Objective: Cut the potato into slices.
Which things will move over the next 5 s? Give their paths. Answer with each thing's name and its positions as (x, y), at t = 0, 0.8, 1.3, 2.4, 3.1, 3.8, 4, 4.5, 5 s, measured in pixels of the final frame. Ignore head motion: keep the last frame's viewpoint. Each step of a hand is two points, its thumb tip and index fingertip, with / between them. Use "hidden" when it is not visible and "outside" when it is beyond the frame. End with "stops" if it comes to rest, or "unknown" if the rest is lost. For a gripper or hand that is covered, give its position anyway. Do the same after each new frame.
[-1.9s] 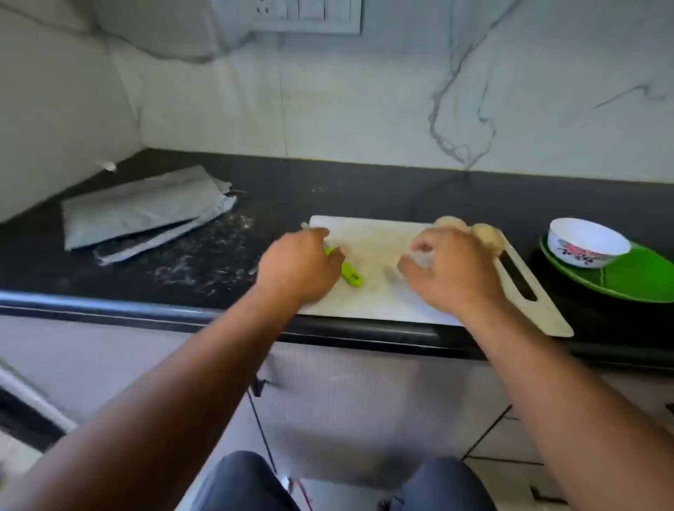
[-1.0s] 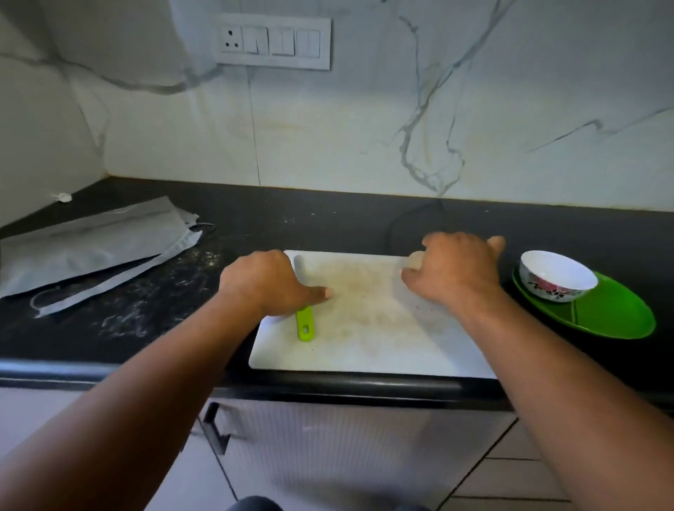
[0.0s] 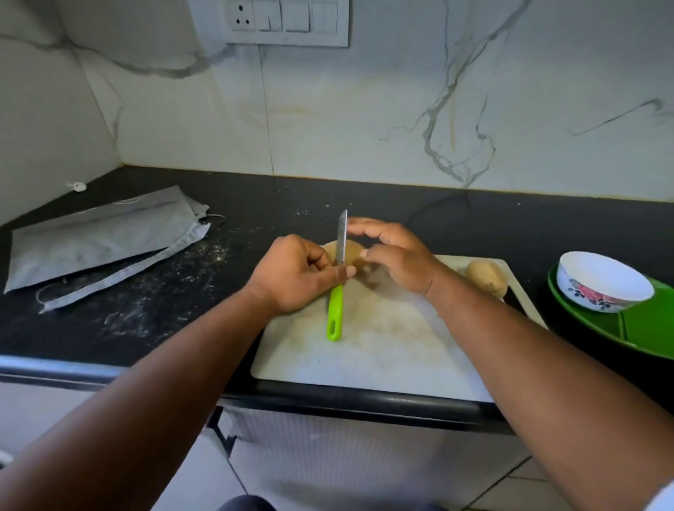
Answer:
green-handled knife: (338, 277) (408, 297) (394, 246) (372, 270) (354, 263) (354, 252) (350, 247) (351, 265) (356, 252)
brown potato: (343, 254) (347, 261) (328, 249) stops
left hand: (354, 269)/(321, 285) (370, 283)/(368, 247) (342, 268)/(343, 235) (337, 259)/(333, 232) stops
right hand: (356, 253)/(342, 233) (390, 298)/(375, 281) (386, 243)/(375, 221) (377, 282)/(364, 255) (353, 285)/(353, 279) (359, 278)/(356, 251) (355, 273)/(354, 259) (352, 287)/(351, 272) (364, 282)/(359, 252)

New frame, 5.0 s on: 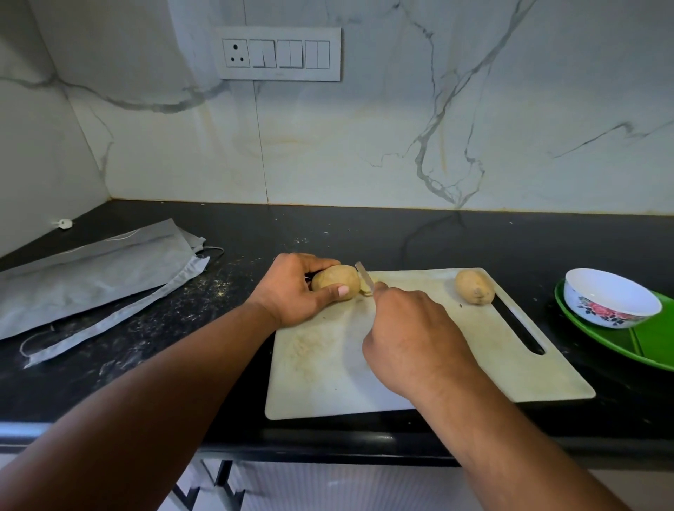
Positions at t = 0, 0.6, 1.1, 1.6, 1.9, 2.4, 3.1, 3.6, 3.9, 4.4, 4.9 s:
green-handled knife: (370, 282) (350, 265) (364, 311) (360, 277) (347, 264) (353, 297) (365, 298) (348, 287) (344, 285) (342, 302) (355, 288)
brown potato: (337, 281) (335, 279) (336, 281) (335, 280) (333, 279) (334, 281) (326, 286) stops
left hand: (347, 288)/(340, 262) (348, 288)/(340, 261) (348, 288)/(339, 259) (348, 287)/(341, 261) (348, 288)/(340, 263) (347, 288)/(339, 262) (338, 302)/(329, 274) (334, 295)/(328, 272) stops
right hand: (382, 313)/(373, 283) (351, 288)/(353, 284) (373, 343)/(368, 336) (365, 310)/(363, 292) (351, 294)/(352, 291) (348, 321)/(346, 314) (375, 310)/(366, 257) (357, 308)/(353, 259) (357, 309)/(347, 269) (342, 327)/(338, 311) (368, 322)/(356, 281)

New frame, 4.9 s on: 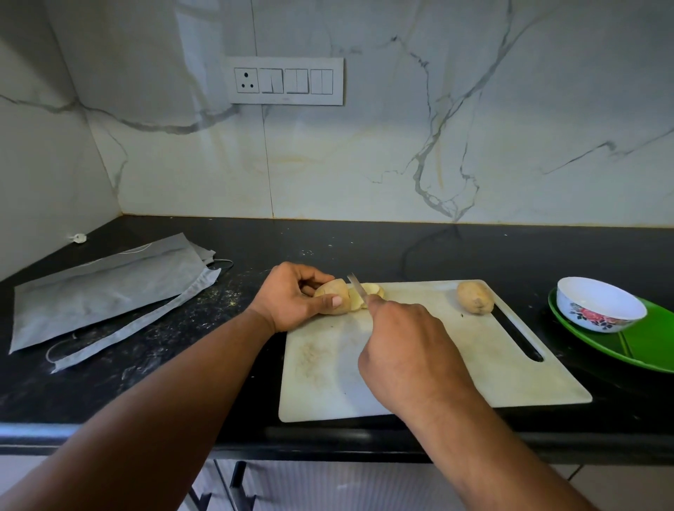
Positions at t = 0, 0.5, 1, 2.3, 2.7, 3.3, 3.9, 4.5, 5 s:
green-handled knife: (363, 295) (349, 292) (345, 311) hidden (345, 323) (342, 293) (325, 280) (361, 335) (336, 297)
left hand: (338, 302)/(333, 285) (336, 305)/(330, 287) (336, 301)/(330, 287) (334, 308)/(330, 289) (338, 306)/(331, 290) (330, 309)/(326, 283) (329, 308)/(327, 287) (330, 307)/(326, 287) (331, 309)/(319, 297)
right hand: (377, 326)/(364, 288) (362, 315)/(352, 283) (343, 335)/(341, 312) (338, 310)/(330, 294) (351, 356)/(346, 317) (359, 322)/(347, 275) (336, 307)/(333, 284) (369, 355)/(366, 323) (350, 326)/(349, 288)

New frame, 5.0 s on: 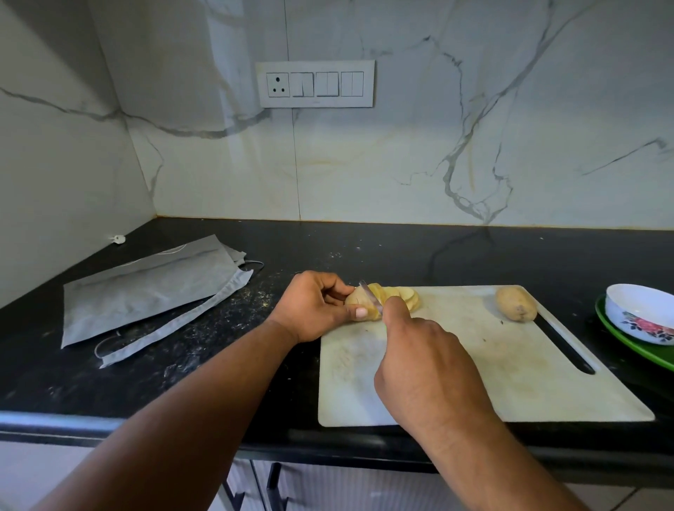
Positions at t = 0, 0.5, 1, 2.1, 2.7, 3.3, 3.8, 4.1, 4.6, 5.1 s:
green-handled knife: (376, 301) (353, 282) (384, 347) (374, 318) (399, 366) (387, 324) (378, 324) (372, 328) (403, 373) (445, 352)
left hand: (364, 314)/(352, 301) (361, 313)/(352, 303) (367, 315)/(359, 303) (363, 316)/(357, 308) (359, 314)/(355, 306) (362, 313)/(355, 306) (362, 314)/(357, 308) (362, 311)/(357, 307) (360, 313)/(362, 291) (368, 311)/(348, 312)
right hand: (390, 332)/(389, 293) (368, 316)/(362, 290) (403, 366)/(387, 325) (379, 325)/(375, 295) (409, 375)/(405, 354) (388, 333)/(390, 302) (381, 330)/(377, 301) (373, 337)/(369, 303) (413, 381)/(407, 367) (459, 366)/(454, 356)

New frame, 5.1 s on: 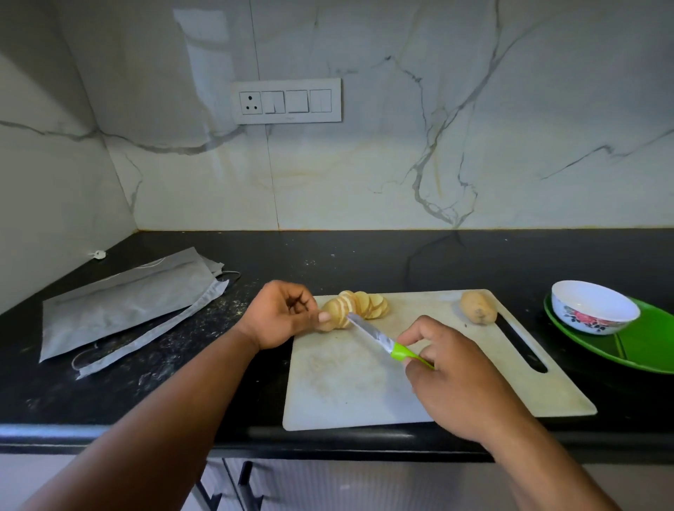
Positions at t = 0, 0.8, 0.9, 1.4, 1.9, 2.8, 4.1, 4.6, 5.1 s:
green-handled knife: (396, 349) (451, 327) (454, 327) (468, 346) (466, 354) (478, 360) (443, 348) (481, 376) (456, 354)
brown potato: (327, 317) (425, 324) (420, 326) stops
left hand: (333, 315)/(316, 316) (442, 333)/(440, 323) (435, 335)/(434, 312) (423, 339)/(417, 318) (419, 341)/(411, 321) (421, 339)/(413, 321) (422, 337)/(421, 327) (421, 335)/(412, 317) (422, 336)/(421, 328)
right hand: (409, 361)/(403, 352) (452, 335)/(449, 321) (458, 335)/(455, 323) (470, 351)/(464, 336) (467, 358)/(459, 337) (480, 365)/(474, 337) (447, 353)/(441, 332) (479, 386)/(479, 356) (460, 362)/(457, 335)

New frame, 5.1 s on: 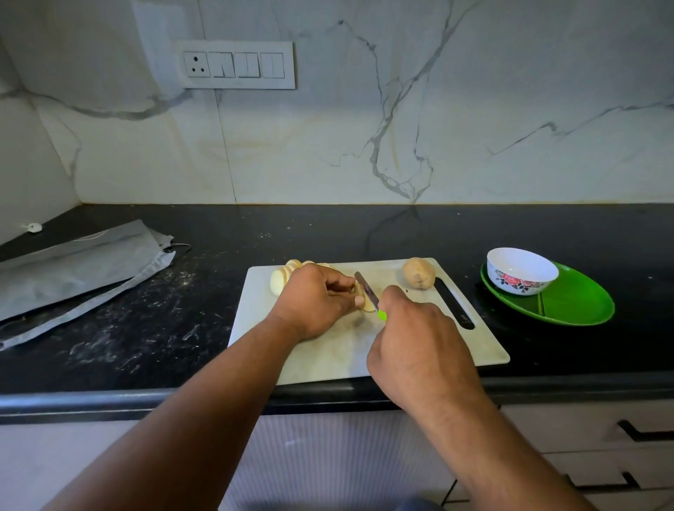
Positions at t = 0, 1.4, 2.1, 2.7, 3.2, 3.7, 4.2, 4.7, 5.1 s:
green-handled knife: (380, 311) (375, 311) (384, 316) (387, 337) (401, 351) (408, 344) (429, 291) (432, 252) (423, 238)
brown potato: (358, 293) (358, 297) (361, 296) (363, 302) (364, 313) (364, 300) (369, 314) (359, 289) (353, 272)
left hand: (361, 300)/(361, 292) (353, 294)/(358, 293) (346, 292)/(357, 296) (349, 295)/(361, 297) (352, 299)/(369, 286) (363, 285)/(357, 290) (391, 331)/(392, 290) (379, 273)/(382, 279) (368, 283)/(374, 255)
right hand: (383, 318)/(382, 293) (374, 315)/(372, 292) (385, 325)/(384, 310) (390, 347)/(387, 334) (410, 359)/(403, 351) (421, 354)/(410, 348) (437, 304)/(430, 291) (440, 262)/(435, 253) (414, 245)/(426, 240)

